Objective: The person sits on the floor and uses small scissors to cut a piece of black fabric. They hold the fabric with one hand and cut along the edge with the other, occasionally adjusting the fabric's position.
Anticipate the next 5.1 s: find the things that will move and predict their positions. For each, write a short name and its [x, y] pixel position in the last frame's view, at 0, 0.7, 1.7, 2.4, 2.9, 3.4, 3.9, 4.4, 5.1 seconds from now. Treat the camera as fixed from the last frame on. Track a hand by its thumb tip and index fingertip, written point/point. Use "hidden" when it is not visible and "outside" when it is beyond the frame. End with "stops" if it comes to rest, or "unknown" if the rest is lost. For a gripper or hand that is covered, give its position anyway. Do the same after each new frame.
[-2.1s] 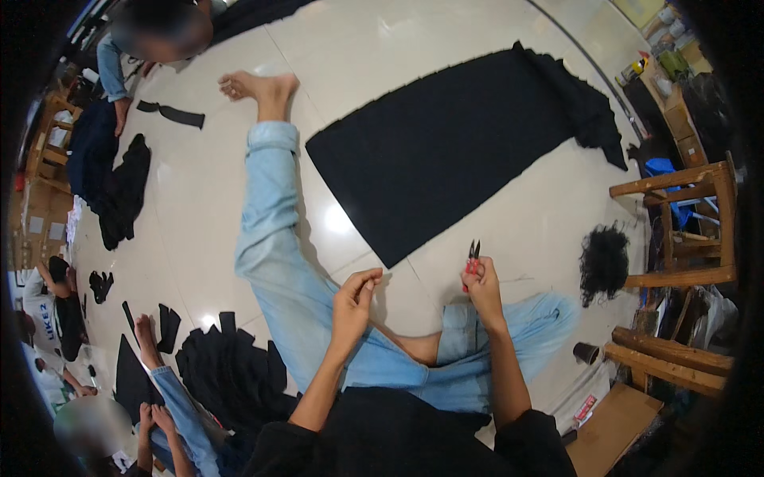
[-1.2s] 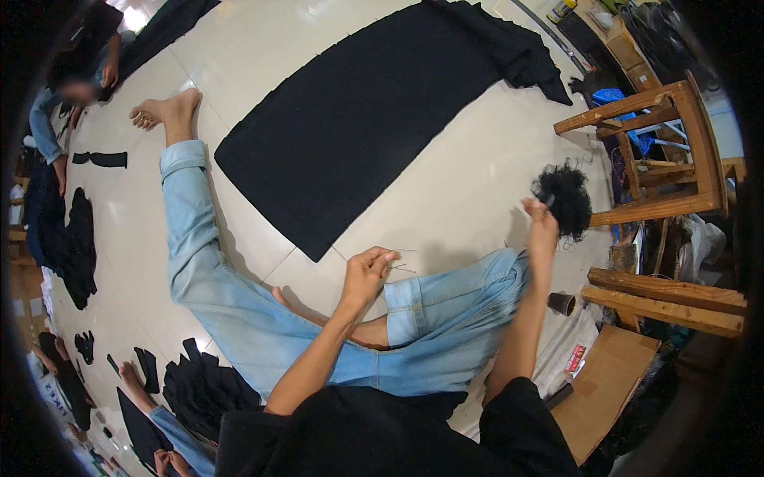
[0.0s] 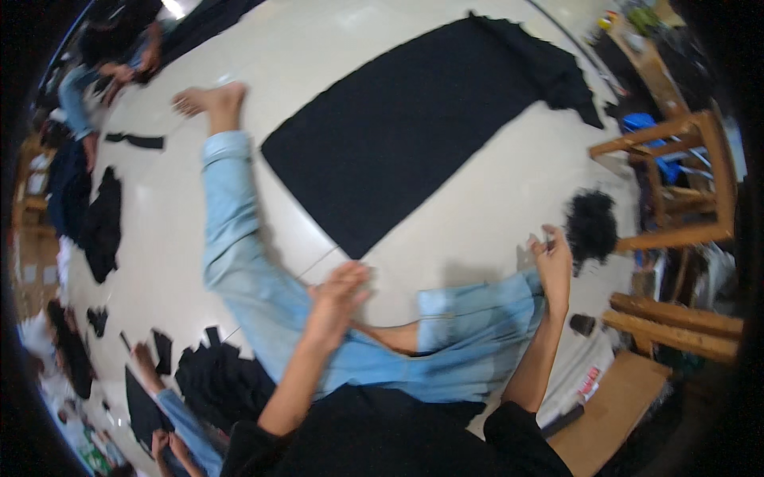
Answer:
small red-handled scissors: [550, 243] [581, 235] [464, 283] [408, 227] [447, 255] [394, 240] [401, 280] [389, 275] [380, 269]
large black fabric piece: [412, 125] [412, 125] [412, 125] [412, 125] [412, 125] [405, 124] [401, 129] [399, 138] [398, 141]
loose black thread strand: [487, 240] [546, 244] [564, 174] stops
left hand: [353, 277]/[358, 263] [545, 260]/[550, 257] [551, 149]/[563, 123] [311, 261]/[316, 249] [364, 276]/[373, 272] [351, 241]/[363, 258] [358, 247]/[365, 249] stops
right hand: [533, 241]/[544, 233] [563, 242]/[565, 229] [459, 281]/[451, 277] [400, 231]/[390, 235] [432, 249]/[429, 252] [374, 235]/[382, 248] [391, 257]/[381, 272] [377, 259]/[372, 272] [373, 257]/[365, 270]

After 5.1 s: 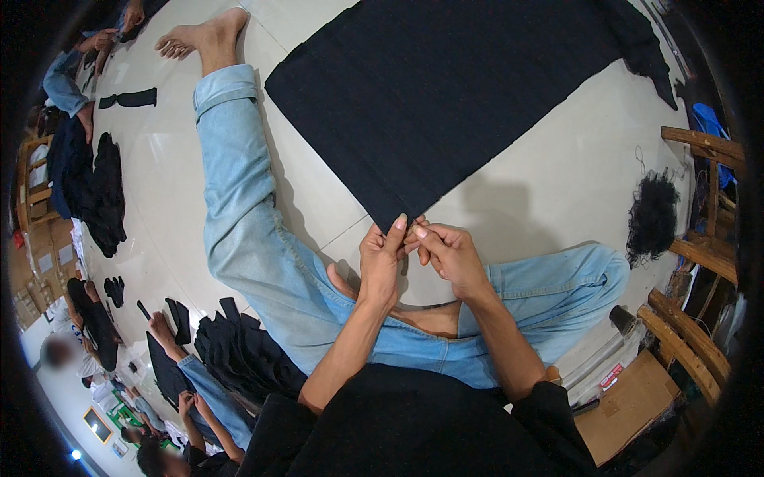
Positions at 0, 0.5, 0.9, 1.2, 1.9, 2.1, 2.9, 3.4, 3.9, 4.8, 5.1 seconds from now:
small red-handled scissors: [427, 243] [438, 243] [472, 233] [464, 237] [451, 224] [456, 224] [485, 214] [479, 209] [492, 247] [461, 222] [458, 221]
large black fabric piece: [451, 74] [453, 72] [451, 74] [450, 80] [445, 83] [448, 81] [448, 84] [446, 85] [439, 88] [435, 93] [434, 95]
left hand: [401, 217]/[412, 219] [398, 216]/[410, 215] [430, 186]/[440, 193] [428, 197]/[438, 202] [426, 198]/[438, 205] [427, 196]/[440, 202] [451, 180]/[458, 185] [450, 179]/[459, 188] [414, 202]/[426, 207] [431, 194]/[444, 202] [431, 194]/[443, 203]
right hand: [420, 229]/[409, 242] [434, 241]/[424, 255] [473, 214]/[459, 233] [459, 206]/[442, 229] [449, 203]/[438, 226] [453, 207]/[446, 231] [479, 184]/[462, 207] [474, 182]/[464, 207] [487, 223]/[470, 242] [456, 198]/[442, 221] [454, 198]/[442, 222]

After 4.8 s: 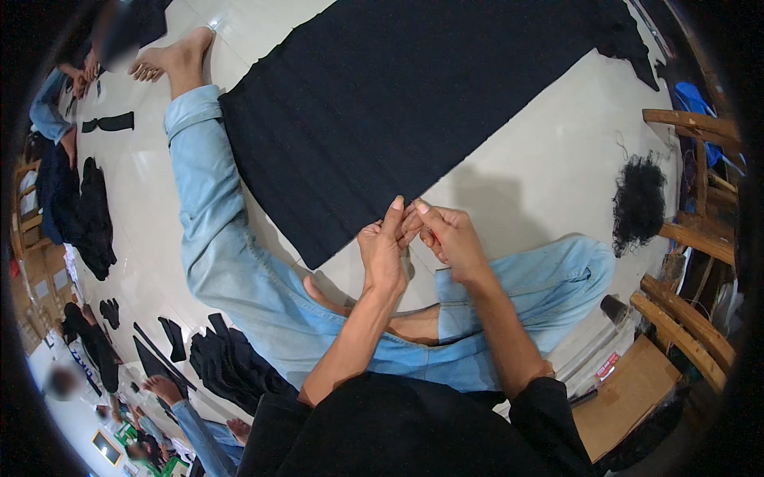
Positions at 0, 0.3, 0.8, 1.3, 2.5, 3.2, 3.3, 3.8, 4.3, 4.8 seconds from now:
small red-handled scissors: [430, 227] [427, 225] [447, 233] [447, 219] [440, 221] [459, 220] [458, 220] [450, 220] [449, 221] [475, 222]
large black fabric piece: [403, 95] [401, 97] [407, 91] [412, 92] [408, 97] [418, 89] [416, 90] [409, 95] [410, 94] [416, 88]
left hand: [397, 200]/[413, 207] [397, 200]/[411, 208] [409, 188]/[427, 192] [414, 188]/[426, 195] [409, 197]/[420, 198] [428, 177]/[440, 187] [422, 183]/[434, 190] [415, 189]/[428, 197] [418, 188]/[429, 195] [441, 168]/[445, 175]
right hand: [423, 203]/[411, 226] [421, 202]/[411, 228] [446, 217]/[435, 240] [441, 192]/[430, 217] [433, 197]/[429, 226] [456, 192]/[442, 214] [453, 190]/[439, 215] [442, 191]/[432, 218] [446, 196]/[438, 224] [471, 193]/[456, 216]

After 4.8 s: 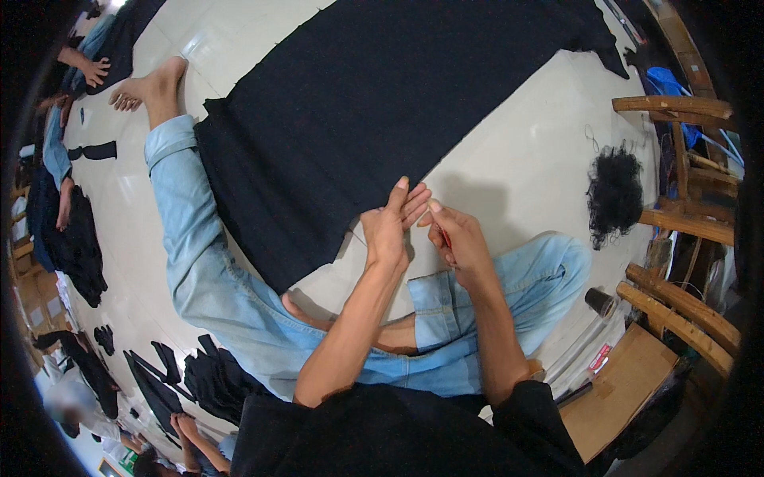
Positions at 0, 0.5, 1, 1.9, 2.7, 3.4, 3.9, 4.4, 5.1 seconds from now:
small red-handled scissors: [443, 231] [421, 231] [416, 227] [433, 231] [420, 228] [460, 240] [434, 229] [425, 225] [461, 232]
large black fabric piece: [377, 105] [369, 114] [368, 115] [373, 111] [367, 118] [380, 102] [369, 114] [367, 115] [380, 102]
left hand: [406, 181]/[413, 188] [385, 202]/[394, 204] [385, 202]/[394, 204] [399, 192]/[409, 200] [393, 201]/[402, 209] [419, 169]/[426, 176] [396, 194]/[405, 198] [399, 194]/[407, 200] [420, 168]/[424, 171]
right hand: [436, 203]/[423, 227] [410, 201]/[406, 230] [408, 201]/[404, 231] [428, 201]/[416, 224] [415, 202]/[412, 231] [458, 211]/[441, 232] [425, 200]/[416, 226] [419, 198]/[415, 228] [457, 203]/[443, 227]

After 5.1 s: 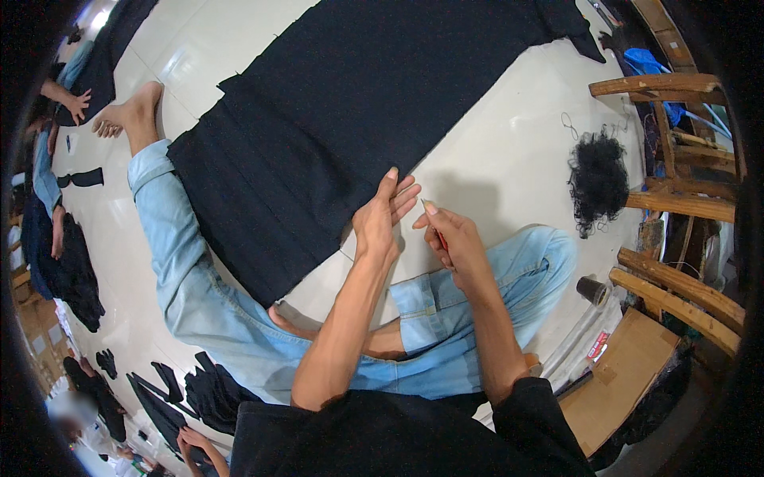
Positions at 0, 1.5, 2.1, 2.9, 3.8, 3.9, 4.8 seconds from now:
small red-handled scissors: [438, 234] [407, 218] [442, 235] [406, 233] [415, 240] [438, 252] [417, 225]
large black fabric piece: [350, 111] [343, 119] [351, 105] [339, 129] [342, 121] [344, 118] [344, 125]
left hand: [393, 173]/[400, 176] [379, 192]/[385, 195] [398, 166]/[408, 175] [375, 205]/[383, 209] [377, 197]/[391, 202] [386, 183]/[401, 192] [388, 194]/[394, 200]
right hand: [432, 205]/[420, 230] [400, 194]/[400, 224] [438, 207]/[424, 230] [398, 206]/[395, 233] [414, 219]/[407, 244] [429, 222]/[418, 245] [409, 197]/[405, 225]

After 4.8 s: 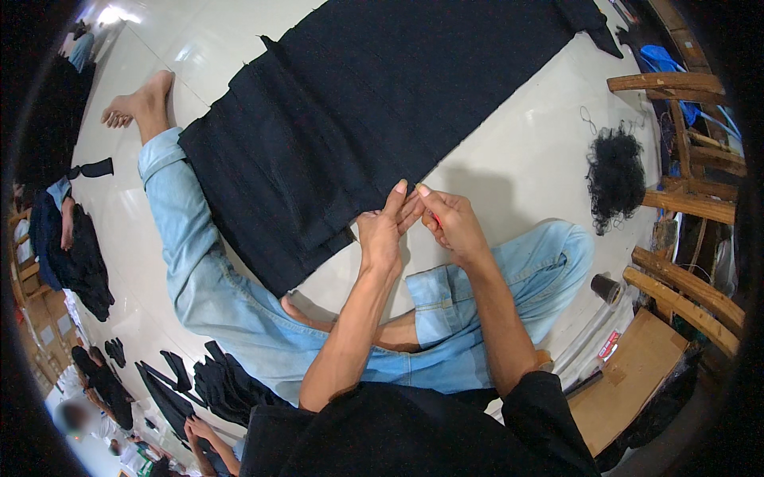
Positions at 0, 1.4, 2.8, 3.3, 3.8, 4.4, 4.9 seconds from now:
small red-handled scissors: [433, 216] [467, 227] [430, 211] [468, 230] [441, 216] stops
large black fabric piece: [358, 113] [372, 100] [360, 112] [368, 99] [362, 111] stops
left hand: [403, 185]/[409, 191] [422, 156]/[430, 166] [402, 187]/[406, 190] [427, 152]/[435, 161] [406, 181]/[415, 187] stops
right hand: [425, 187]/[420, 216] [462, 196]/[448, 218] [423, 184]/[419, 213] [466, 199]/[449, 221] [435, 185]/[420, 209] stops

